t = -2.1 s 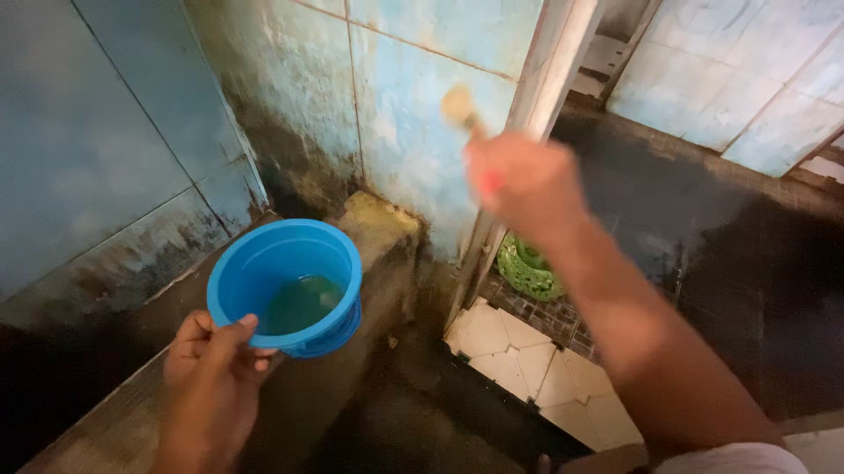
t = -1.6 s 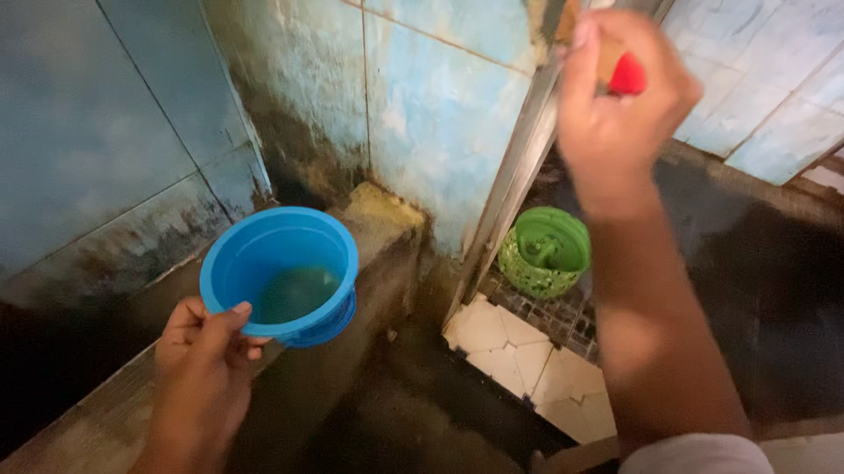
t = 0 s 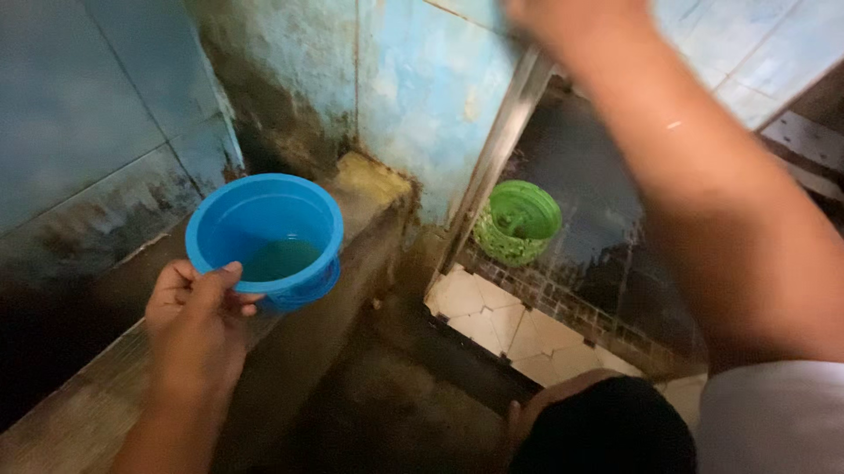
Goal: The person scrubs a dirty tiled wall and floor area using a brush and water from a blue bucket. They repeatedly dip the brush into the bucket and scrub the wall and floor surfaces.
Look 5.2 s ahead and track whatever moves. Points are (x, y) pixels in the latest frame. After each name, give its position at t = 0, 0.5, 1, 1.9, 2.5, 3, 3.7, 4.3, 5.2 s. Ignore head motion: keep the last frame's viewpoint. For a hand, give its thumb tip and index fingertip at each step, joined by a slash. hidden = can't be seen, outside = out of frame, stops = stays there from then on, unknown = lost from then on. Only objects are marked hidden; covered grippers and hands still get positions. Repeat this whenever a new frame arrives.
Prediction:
wooden paintbrush with red handle tip: hidden hidden (442, 31) outside outside outside outside (403, 8) (359, 140)

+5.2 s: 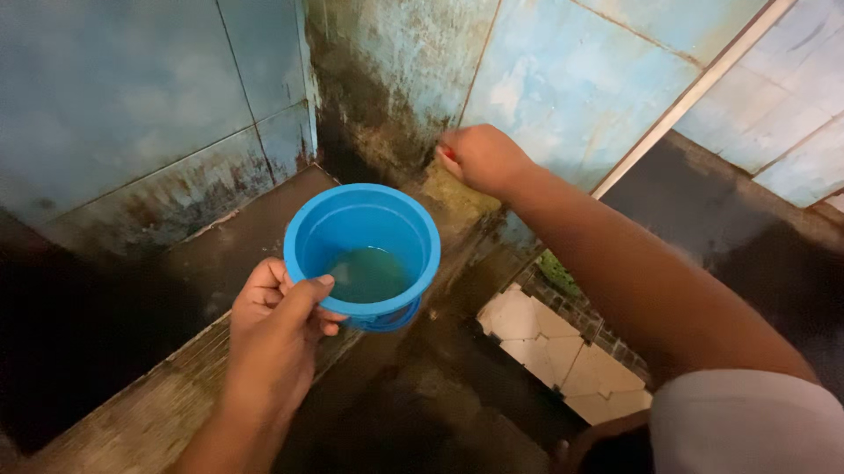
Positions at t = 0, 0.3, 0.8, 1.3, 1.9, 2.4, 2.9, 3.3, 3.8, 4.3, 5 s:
wooden paintbrush with red handle tip: (448, 151) (492, 179) (508, 209) (494, 203) (542, 217) (538, 208) (529, 230) (491, 263) (488, 288) (473, 299) (486, 298)
left hand: (322, 277)/(303, 284) (325, 276)/(304, 284) (323, 277)/(303, 284) (307, 278)/(291, 280) (310, 276)/(293, 280) (324, 280)/(308, 283) (327, 277)/(311, 276) (321, 279)/(304, 276) (329, 288)/(312, 286) (318, 296)/(302, 296) (310, 288)/(295, 287)
right hand: (444, 163)/(458, 161) (484, 190)/(496, 187) (499, 208)/(504, 201) (485, 206)/(497, 206) (541, 246)/(533, 226) (538, 235)/(537, 233) (534, 251)/(534, 248) (506, 278)/(515, 279) (491, 293)/(497, 285) (481, 304)/(482, 300) (494, 308)/(497, 307)

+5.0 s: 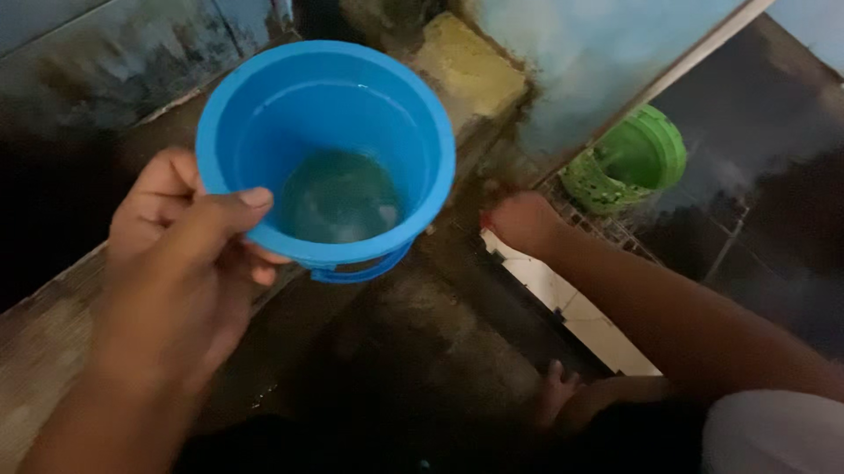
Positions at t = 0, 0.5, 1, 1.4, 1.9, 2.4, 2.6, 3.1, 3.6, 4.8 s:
small blue plastic bucket: (326, 157) (321, 152) (334, 156) (334, 151) (344, 143) (345, 145) (343, 142) (346, 132) (402, 142) (516, 152)
wooden paintbrush with red handle tip: (491, 208) (482, 207) (517, 133) (535, 117) (550, 104) (539, 119) (525, 136) (543, 143) (603, 81) (532, 188)
left hand: (253, 190)/(229, 186) (250, 183)/(227, 178) (261, 183)/(240, 180) (263, 180)/(242, 174) (274, 170)/(252, 163) (277, 172)/(255, 161) (276, 170)/(253, 161) (272, 162)/(248, 154) (341, 161)/(309, 157) (447, 189)/(412, 186)
right hand: (498, 220)/(502, 219) (498, 213)/(484, 211) (518, 168)/(519, 163) (541, 148)/(543, 140) (544, 123)/(555, 134) (533, 142)/(546, 151) (526, 160)/(531, 162) (536, 164)/(542, 151) (594, 91)/(616, 74) (566, 213)/(556, 191)

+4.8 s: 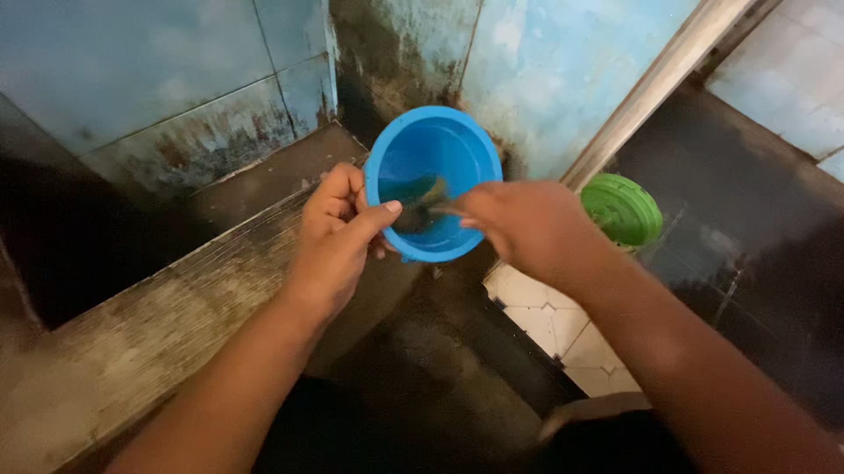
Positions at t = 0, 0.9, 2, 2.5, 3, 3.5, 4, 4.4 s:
small blue plastic bucket: (433, 184) (397, 169) (356, 163) (349, 166) (352, 171) (357, 177) (339, 195) (318, 209)
wooden paintbrush with red handle tip: (448, 208) (483, 164) (525, 172) (500, 204) (494, 225) (487, 256) (482, 279) (474, 294)
left hand: (391, 206)/(370, 204) (359, 180)/(339, 191) (314, 166)/(302, 184) (311, 170)/(296, 187) (314, 177)/(300, 191) (316, 187)/(301, 196) (288, 214)/(276, 217) (266, 227)/(257, 230)
right hand: (472, 224)/(463, 210) (536, 143)/(506, 153) (541, 177)/(533, 177) (507, 219)/(508, 210) (494, 239)/(499, 228) (500, 267)/(504, 263) (471, 301)/(470, 284) (466, 312)/(469, 302)

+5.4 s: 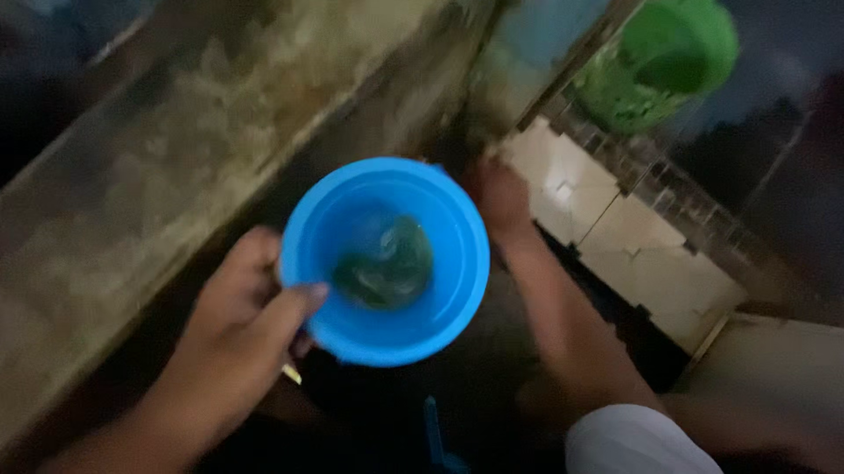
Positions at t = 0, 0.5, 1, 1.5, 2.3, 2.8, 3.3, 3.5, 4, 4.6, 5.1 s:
small blue plastic bucket: (384, 261) (408, 245) (415, 253) (399, 259) (406, 252) (408, 264) (403, 274) (407, 273) (409, 269) (399, 275) (392, 277)
wooden paintbrush with red handle tip: (485, 155) (478, 154) (480, 141) (468, 168) (493, 136) (503, 134) (492, 134) (462, 156) (460, 157) (470, 141) (488, 153)
left hand: (319, 288)/(307, 282) (367, 261)/(353, 245) (367, 268)/(356, 254) (352, 274)/(343, 254) (359, 269)/(353, 252) (361, 275)/(358, 258) (356, 274)/(358, 264) (359, 271)/(361, 264) (362, 274)/(363, 266) (347, 275)/(353, 265) (343, 275)/(349, 264)
right hand: (472, 182)/(478, 171) (474, 171)/(473, 154) (467, 158)/(467, 156) (471, 186)/(464, 168) (478, 159)/(482, 159) (490, 172)/(487, 163) (482, 158)/(483, 150) (463, 165)/(461, 151) (466, 170)/(461, 160) (469, 165)/(467, 156) (481, 168)/(482, 170)

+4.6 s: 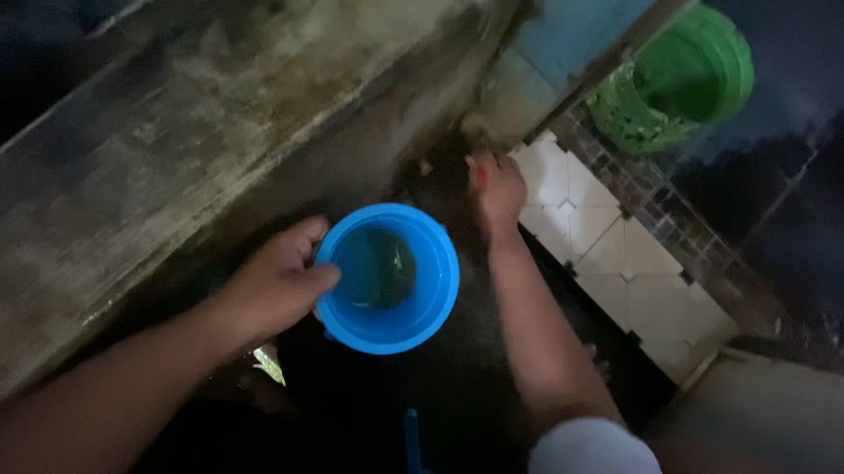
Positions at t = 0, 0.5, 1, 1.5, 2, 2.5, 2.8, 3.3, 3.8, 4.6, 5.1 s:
small blue plastic bucket: (386, 278) (381, 279) (386, 281) (384, 283) (392, 276) (394, 275) (400, 272) (411, 264) (436, 294) (429, 276) (431, 274)
wooden paintbrush with red handle tip: (479, 150) (496, 164) (512, 143) (509, 141) (500, 145) (512, 142) (491, 155) (513, 164) (727, 228) (709, 247) (702, 246)
left hand: (338, 273)/(345, 264) (335, 273)/(341, 263) (335, 274)/(343, 264) (338, 274)/(346, 263) (347, 269)/(355, 259) (347, 266)/(354, 257) (351, 262)/(359, 253) (363, 262)/(367, 250) (399, 279)/(396, 268) (402, 267)/(394, 258) (406, 267)/(397, 257)
right hand: (476, 174)/(474, 165) (487, 178)/(488, 180) (498, 166)/(498, 167) (496, 160)/(496, 160) (489, 163)/(491, 167) (499, 154)/(499, 155) (489, 170)/(487, 162) (516, 205)/(512, 192) (727, 239)/(736, 242) (716, 250)/(717, 255) (714, 251)/(713, 253)

